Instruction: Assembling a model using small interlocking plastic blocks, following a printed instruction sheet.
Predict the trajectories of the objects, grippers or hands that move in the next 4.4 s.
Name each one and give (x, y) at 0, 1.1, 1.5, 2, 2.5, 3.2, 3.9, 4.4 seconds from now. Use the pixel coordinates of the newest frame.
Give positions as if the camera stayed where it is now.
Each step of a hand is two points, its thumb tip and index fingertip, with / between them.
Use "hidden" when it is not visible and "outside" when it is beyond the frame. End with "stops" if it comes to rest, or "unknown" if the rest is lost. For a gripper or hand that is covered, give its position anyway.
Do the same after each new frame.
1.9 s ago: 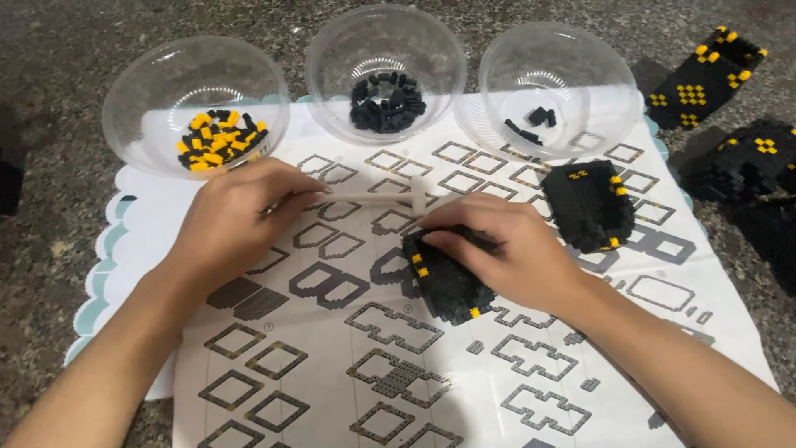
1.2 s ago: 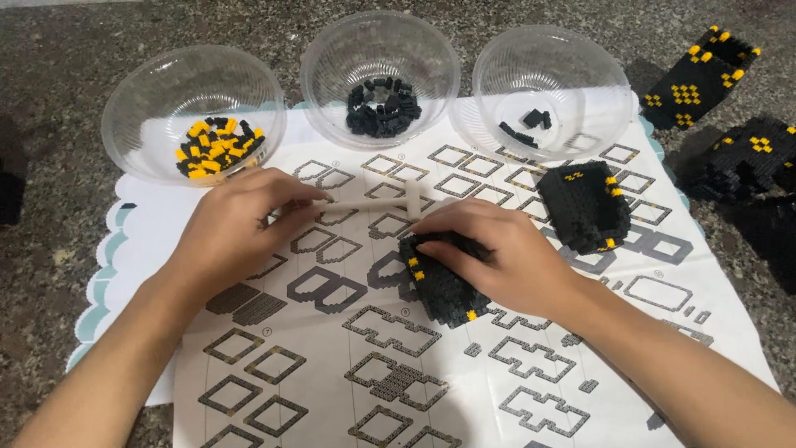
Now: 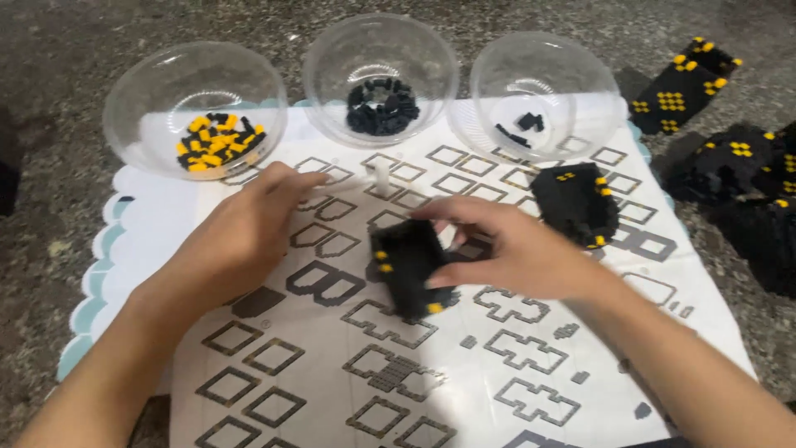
small white plastic hammer: (348, 185) (374, 248) (377, 246) (366, 200) (356, 185) (365, 200) (358, 191) (358, 191)
black and yellow block shell: (412, 268) (425, 251) (425, 252) (420, 265) stops
black and yellow block shell: (576, 205) (576, 205) (576, 205) (576, 205) (538, 219) (508, 283) (462, 209) (454, 204)
left hand: (283, 213)/(322, 180) (350, 244)/(370, 234) (353, 244)/(371, 231) (341, 214)/(354, 193) (330, 202)/(342, 184) (335, 218)/(355, 201) (447, 213)/(484, 209) (426, 207)/(463, 202)
right hand: (432, 284)/(411, 218) (418, 279)/(412, 204) (418, 278)/(412, 204) (554, 266)/(647, 186) (570, 265)/(572, 205) (576, 310)/(505, 232) (485, 269)/(488, 184) (479, 263)/(485, 184)

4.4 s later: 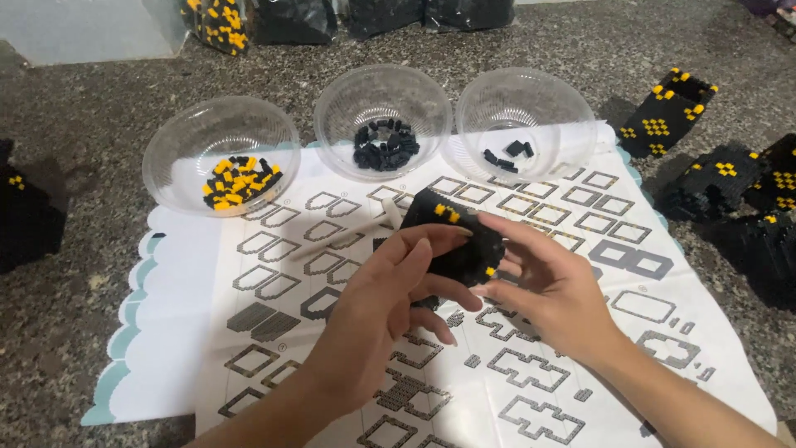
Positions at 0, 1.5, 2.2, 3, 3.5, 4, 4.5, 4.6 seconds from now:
black and yellow block shell: (404, 276) (407, 263) (407, 267) (404, 265) (399, 259) (405, 258) stops
black and yellow block shell: (454, 238) (467, 233) (467, 269) (459, 254) (460, 258) (463, 257) stops
left hand: (425, 244)/(460, 237) (414, 236)/(416, 210) (405, 231)/(416, 219) (403, 229)/(413, 214) (396, 223)/(408, 209) (402, 223)/(414, 210) stops
right hand: (480, 292)/(482, 219) (497, 263)/(488, 207) (506, 315)/(484, 227) (502, 290)/(483, 223) (500, 294)/(481, 224) stops

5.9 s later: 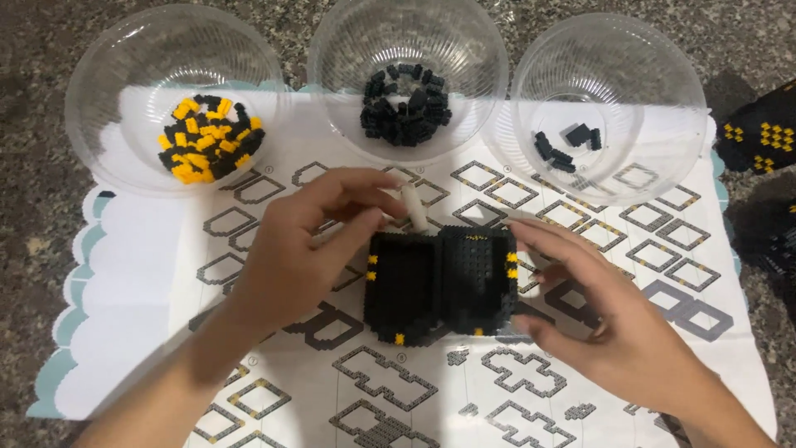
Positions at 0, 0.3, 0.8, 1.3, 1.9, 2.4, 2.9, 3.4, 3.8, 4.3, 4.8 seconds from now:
left hand: (376, 216)/(398, 184) (383, 224)/(400, 199) (382, 238)/(398, 219) (383, 235)/(393, 222) (386, 236)/(396, 225) (387, 235)/(398, 226) (387, 237)/(397, 225) (385, 236)/(399, 223) (384, 237)/(398, 225) (379, 233)/(394, 217) (354, 299)/(350, 292)
right hand: (521, 321)/(512, 229) (531, 321)/(507, 234) (534, 320)/(509, 235) (528, 327)/(504, 238) (525, 322)/(508, 238) (523, 322)/(508, 238) (524, 326)/(506, 237) (523, 326)/(511, 237) (522, 323)/(515, 237) (529, 328)/(516, 250) (533, 321)/(518, 248)

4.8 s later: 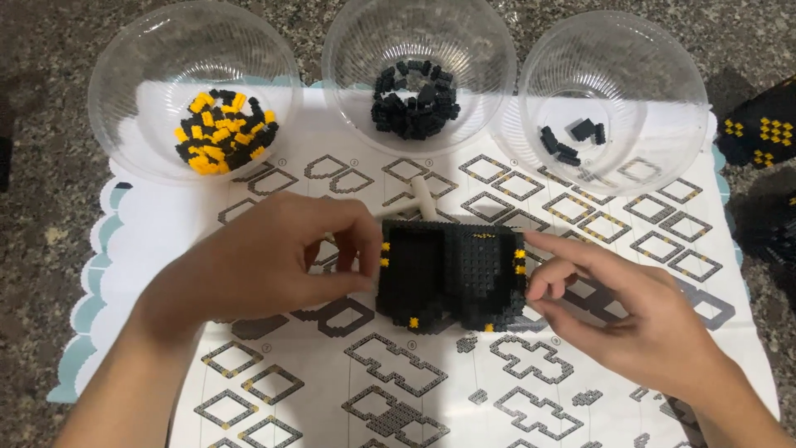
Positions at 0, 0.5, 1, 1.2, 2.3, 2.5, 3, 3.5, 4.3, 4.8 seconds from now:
left hand: (369, 284)/(366, 277) (357, 287)/(349, 289) (371, 299)/(382, 286) (366, 304)/(377, 293) (366, 280)/(399, 256) (357, 291)/(397, 261) (366, 303)/(385, 286) (348, 302)/(361, 317) (361, 289)/(374, 301) (361, 287)/(376, 301)
right hand: (542, 308)/(528, 237) (540, 305)/(524, 235) (543, 303)/(511, 248) (540, 300)/(510, 247) (520, 348)/(509, 266) (491, 383)/(484, 281) (493, 390)/(490, 272) (496, 393)/(482, 319) (468, 381)/(458, 328) (479, 365)/(454, 332)

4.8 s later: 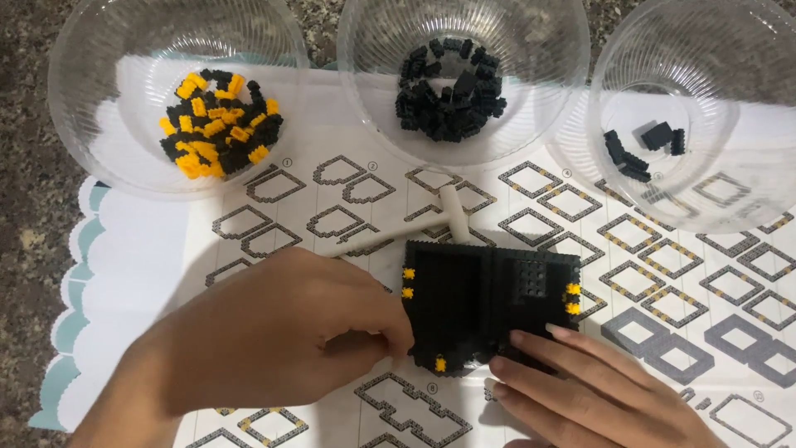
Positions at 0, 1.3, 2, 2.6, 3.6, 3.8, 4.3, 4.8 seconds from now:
small white plastic hammer: (388, 235) (357, 227) (395, 285) outside outside outside (380, 447) outside
black and yellow block shell: (444, 306) (444, 306) (436, 317) (442, 320) (443, 322) (442, 318) (445, 324) (441, 314)
black and yellow block shell: (532, 311) (615, 298) (649, 297) stops
left hand: (381, 342)/(399, 361) (343, 263)/(332, 215) (342, 303)/(351, 310) outside outside outside outside outside
right hand: (515, 430)/(488, 390) (630, 443)/(636, 374) (448, 396)/(467, 296) (478, 393)/(477, 361) (482, 398)/(471, 369) (480, 393)/(474, 360) (482, 401)/(474, 370) (491, 383)/(469, 353)

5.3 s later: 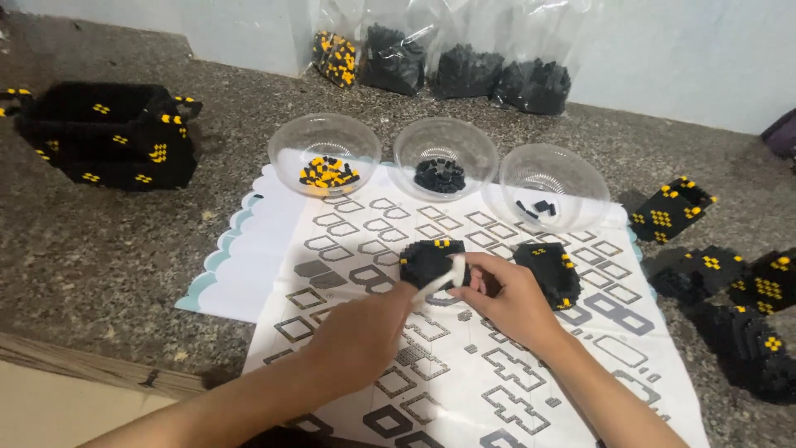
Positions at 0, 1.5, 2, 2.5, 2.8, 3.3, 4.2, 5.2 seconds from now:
small white plastic hammer: (429, 289) (440, 279) (437, 247) (394, 222) (383, 241) (393, 271) (448, 255) (378, 255)
left hand: (408, 311)/(404, 316) (397, 308)/(413, 300) (418, 255)/(418, 256) (371, 244)/(388, 220) (355, 267)/(367, 245) (363, 292)/(378, 272) (425, 261)/(435, 265) (353, 281)/(360, 261)
right hand: (454, 293)/(452, 259) (465, 292)/(460, 245) (459, 289)/(486, 218) (460, 286)/(485, 217) (462, 288)/(479, 221) (463, 288)/(458, 241) (455, 297)/(474, 222) (456, 291)/(454, 243)

